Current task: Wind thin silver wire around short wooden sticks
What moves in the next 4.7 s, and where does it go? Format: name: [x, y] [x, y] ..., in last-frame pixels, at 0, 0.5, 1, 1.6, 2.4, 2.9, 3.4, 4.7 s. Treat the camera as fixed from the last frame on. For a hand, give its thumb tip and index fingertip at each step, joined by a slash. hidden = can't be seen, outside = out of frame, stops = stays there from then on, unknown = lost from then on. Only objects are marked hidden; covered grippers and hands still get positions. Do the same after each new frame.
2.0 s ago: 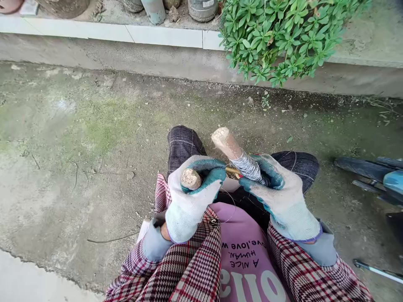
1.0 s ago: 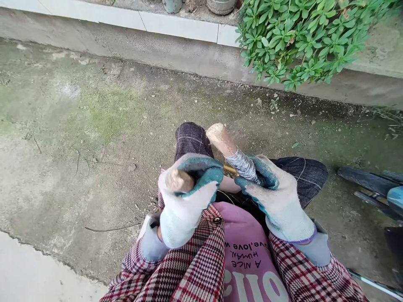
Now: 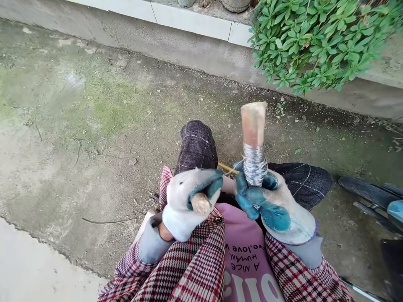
wooden stick with thick silver wire coil: [254, 161] [239, 165] [260, 165] [284, 157] hidden hidden [274, 154] [274, 154]
wooden stick with narrow silver wire band: [201, 202] [182, 176] [214, 171] [213, 151] [215, 140] [225, 163] [225, 169] [229, 152]
left hand: [215, 186]/[220, 180] [202, 169]/[201, 164] [225, 170]/[226, 163] [228, 154]/[224, 154] [232, 140]/[229, 136] [244, 149]/[236, 149] [241, 158]/[233, 157] [233, 162]/[231, 158]
right hand: [239, 189]/[242, 187] [245, 178]/[234, 174] [242, 166]/[239, 165] [253, 155]/[247, 153] unknown

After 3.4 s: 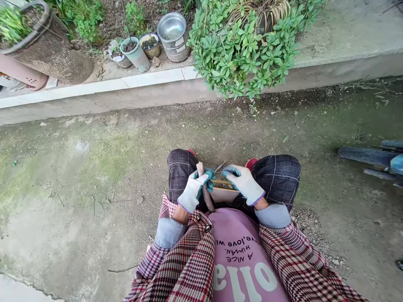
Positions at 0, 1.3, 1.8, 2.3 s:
wooden stick with narrow silver wire band: [205, 186] [205, 169] [214, 182] [223, 195]
right hand: [223, 174]/[222, 175] [220, 185]/[216, 186] [218, 191]/[219, 187] [223, 170]/[227, 174]

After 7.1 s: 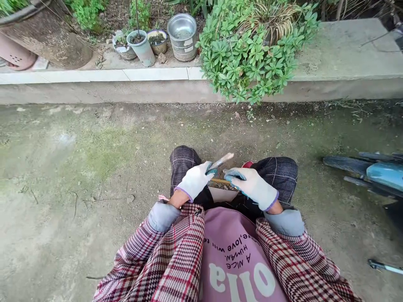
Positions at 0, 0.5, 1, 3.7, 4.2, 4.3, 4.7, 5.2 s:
wooden stick with thick silver wire coil: hidden hidden hidden hidden [213, 166] [213, 166] [213, 169] [231, 168]
wooden stick with narrow silver wire band: [212, 167] [203, 165] [218, 189] [218, 184] [218, 175] [217, 175] [197, 166] [173, 156]
left hand: [215, 174]/[214, 172] [210, 166]/[208, 170] [217, 192]/[214, 190] unknown
right hand: [228, 178]/[225, 179] [218, 184]/[216, 186] [228, 175]/[227, 177] [228, 180]/[226, 183] [220, 173]/[217, 165] [218, 174]/[215, 166] [207, 175]/[210, 169] [228, 164]/[224, 167]

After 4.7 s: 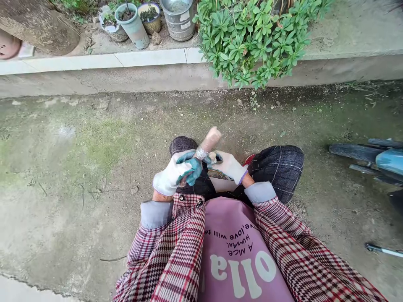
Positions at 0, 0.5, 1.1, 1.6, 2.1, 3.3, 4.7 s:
wooden stick with thick silver wire coil: [215, 159] [233, 159] [245, 157] [241, 167] [235, 164] [229, 156] [221, 155]
wooden stick with narrow silver wire band: [198, 157] [172, 146] [224, 211] [163, 148] [199, 155] [182, 164] [197, 159]
left hand: [194, 162]/[202, 164] [170, 146]/[186, 148] [219, 225]/[211, 206] [173, 134]/[183, 146] [223, 164]/[217, 159] [206, 162]/[206, 158] [215, 158]/[210, 159]
right hand: [209, 166]/[212, 160] [230, 154]/[226, 157] [246, 140]/[234, 145] [242, 154]/[229, 159] [235, 161]/[229, 165] [236, 175]/[228, 190] [236, 161]/[236, 156]

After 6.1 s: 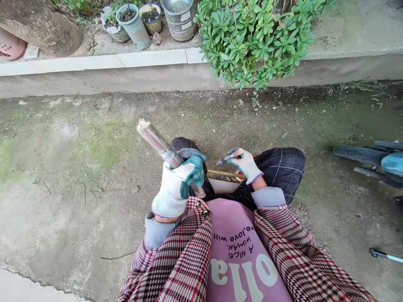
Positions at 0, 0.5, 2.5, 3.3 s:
wooden stick with thick silver wire coil: [227, 158] [244, 160] [234, 170] [247, 150]
wooden stick with narrow silver wire band: [173, 159] [129, 159] [54, 155] [115, 176]
left hand: [201, 160]/[198, 163] [149, 153]/[150, 156] [24, 137]/[31, 136] [124, 159]/[118, 171]
right hand: [228, 159]/[230, 155] [247, 157]/[244, 148] [239, 181]/[245, 179] [249, 149]/[251, 147]

